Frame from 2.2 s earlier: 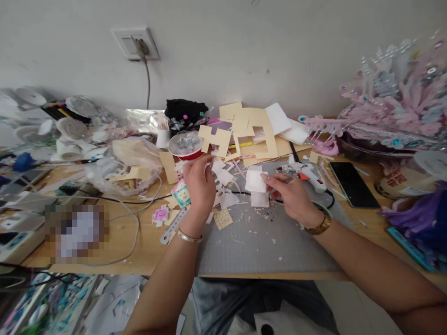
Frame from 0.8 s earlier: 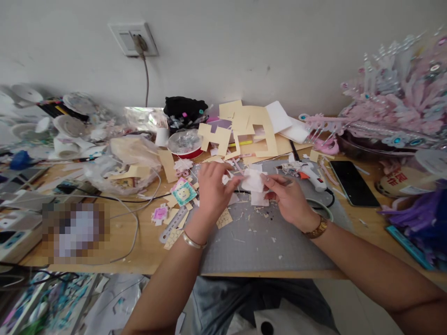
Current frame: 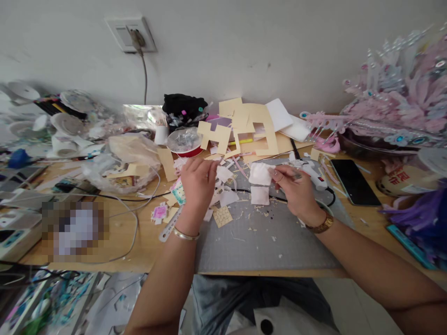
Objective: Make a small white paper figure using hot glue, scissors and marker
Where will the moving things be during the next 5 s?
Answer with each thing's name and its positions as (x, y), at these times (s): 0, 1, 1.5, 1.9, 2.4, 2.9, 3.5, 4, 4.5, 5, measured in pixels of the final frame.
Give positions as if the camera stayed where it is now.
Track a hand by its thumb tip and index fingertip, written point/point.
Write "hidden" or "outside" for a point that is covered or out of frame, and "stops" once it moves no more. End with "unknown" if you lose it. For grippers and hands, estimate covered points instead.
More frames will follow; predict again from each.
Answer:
yellow patterned paper square: (222, 216) (222, 216) (222, 216) (222, 216) (222, 222) (223, 227) stops
pale-handled scissors: hidden (324, 239) (324, 239) (324, 239) (324, 239) (324, 239) (313, 218) (310, 211) (306, 210) (306, 208)
left hand: (216, 162)/(218, 169) (219, 218)/(215, 203) (213, 192)/(213, 187) (185, 182)/(188, 179) (165, 198)/(159, 190) (135, 213)/(130, 196) (223, 183)/(229, 171) (222, 177)/(230, 182) (232, 181)/(228, 178) (237, 170)/(224, 177)
right hand: (270, 170)/(269, 176) (258, 166)/(255, 169) (256, 168)/(256, 168) (237, 197)/(233, 190) (229, 228)/(229, 214) (223, 231)/(226, 216) (273, 215)/(272, 217) (312, 219)/(311, 204) (316, 222)/(310, 204) (319, 219)/(308, 198)

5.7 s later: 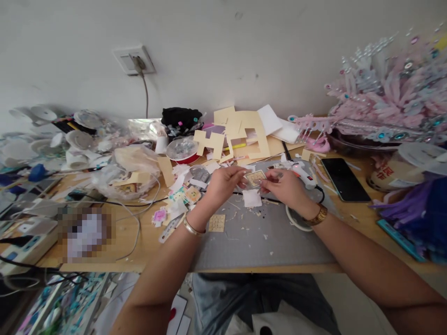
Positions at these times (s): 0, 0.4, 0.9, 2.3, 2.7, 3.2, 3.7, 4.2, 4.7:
small white tissue square: (244, 175) (244, 173) (237, 172) (247, 177) (243, 174) (245, 178) (249, 181) (249, 185) (237, 176)
small yellow patterned card with white back: (256, 178) (266, 169) (271, 164) hidden hidden hidden hidden hidden (258, 175)
left hand: (242, 170)/(247, 173) (242, 181)/(238, 170) (236, 175)/(230, 170) (252, 188)/(255, 175) (244, 179)/(247, 173) (248, 183)/(250, 175) (251, 188)/(250, 175) (245, 179)/(250, 178) (231, 169)/(235, 171)
right hand: (256, 179)/(263, 185) (271, 172)/(271, 178) (272, 165)/(278, 173) (261, 182)/(245, 173) (258, 188)/(243, 175) (260, 184)/(255, 169) (258, 181)/(258, 176) (258, 182)/(262, 179) (265, 172)/(270, 169)

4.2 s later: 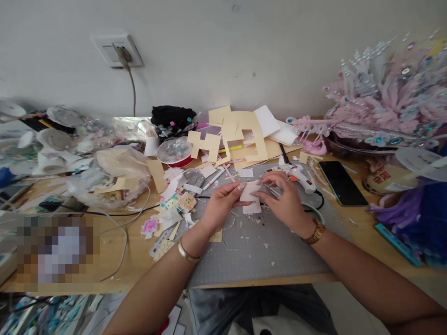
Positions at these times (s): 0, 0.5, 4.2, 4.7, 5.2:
small white tissue square: (249, 192) (236, 182) (224, 184) stops
white tissue roll: (266, 121) (266, 121) (325, 234) (369, 159) (271, 96)
white tissue sheet: hidden hidden (247, 273) outside outside
left hand: (246, 187)/(251, 184) (230, 174)/(234, 175) (264, 270)/(235, 273) (142, 309)/(130, 300) (155, 283)/(166, 286)
right hand: (258, 188)/(263, 185) (266, 178)/(272, 175) (334, 223)/(305, 213) (369, 141)/(358, 129) (258, 94)/(277, 80)

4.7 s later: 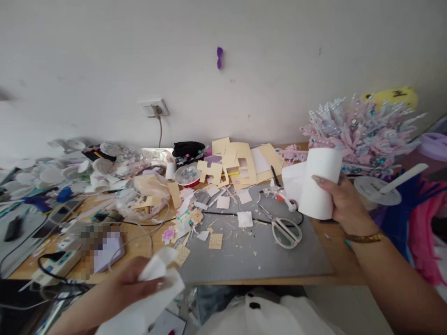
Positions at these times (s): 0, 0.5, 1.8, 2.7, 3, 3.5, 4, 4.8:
white tissue roll: (320, 183) (261, 129) (268, 147) stops
white tissue sheet: (147, 300) (181, 291) (251, 238) (248, 241) (248, 238) (250, 243) (248, 250) (243, 216)
left hand: (174, 268)/(167, 265) (179, 258)/(184, 264) (241, 227)/(239, 215) (226, 239)/(228, 234) (225, 235)/(228, 231) (230, 242)/(232, 238) (231, 245)/(234, 223) (232, 220)/(233, 213)
right hand: (306, 175)/(309, 164) (249, 131)/(264, 119) (253, 229)/(251, 221) (266, 229)/(264, 228) (266, 223)/(262, 224) (271, 220)/(261, 219) (244, 247)/(252, 245) (256, 214)/(256, 208)

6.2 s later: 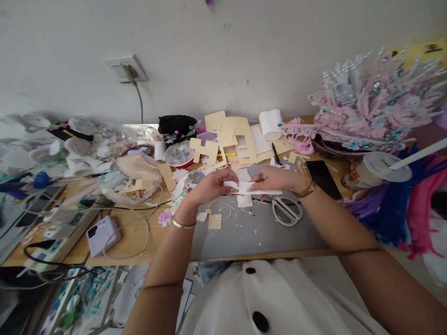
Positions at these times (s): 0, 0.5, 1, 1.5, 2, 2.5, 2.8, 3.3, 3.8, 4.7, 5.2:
small white tissue square: (220, 184) (220, 184) (220, 184) hidden hidden hidden hidden hidden (219, 182) (227, 174) (239, 188)
white tissue sheet: (249, 188) (244, 194) (246, 219) (228, 180) (236, 180) (242, 178) (241, 181) (240, 182) (248, 172) (261, 159) (243, 183)
short folded white tissue strip: hidden hidden hidden (272, 170) (292, 155) stops
left hand: (237, 193)/(237, 185) (252, 188)/(241, 197) (258, 210)/(250, 224) (233, 168)/(228, 186) (235, 166)/(239, 171) (241, 181)/(237, 177) (238, 183)/(235, 176) (239, 184)/(235, 177) (219, 176)/(215, 175) (231, 176)/(223, 174) (241, 195)/(246, 190)
right hand: (248, 191)/(259, 194) (243, 196)/(252, 196) (249, 220)/(258, 222) (265, 158)/(264, 170) (262, 163)/(264, 161) (240, 180)/(244, 179) (243, 181)/(242, 179) (247, 179)/(242, 179) (246, 172)/(250, 176) (262, 158)/(263, 162) (246, 182)/(244, 184)

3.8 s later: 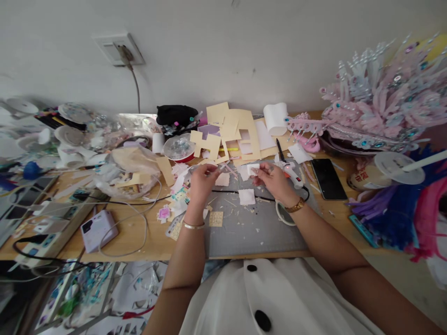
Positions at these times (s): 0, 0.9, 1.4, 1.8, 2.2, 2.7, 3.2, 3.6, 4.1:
small white tissue square: (222, 179) (231, 171) (244, 186) (244, 185) (243, 181) (246, 184) (234, 174) (221, 167) (228, 170)
white tissue sheet: (253, 169) (268, 156) (247, 181) hidden hidden hidden hidden hidden hidden
left hand: (222, 172)/(217, 171) (235, 173)/(226, 170) (245, 193)/(250, 188) (250, 187)/(249, 188) (247, 182)/(247, 184) (251, 187)/(252, 184) (240, 178)/(238, 174) (225, 170)/(223, 167) (234, 175)/(231, 171)
right hand: (251, 170)/(255, 174) (269, 155)/(269, 160) (250, 180)/(248, 182) (250, 179)/(243, 181) (252, 176)/(241, 172) (249, 177)/(248, 176) (262, 167)/(256, 162) (257, 172)/(251, 170) (250, 172)/(249, 170)

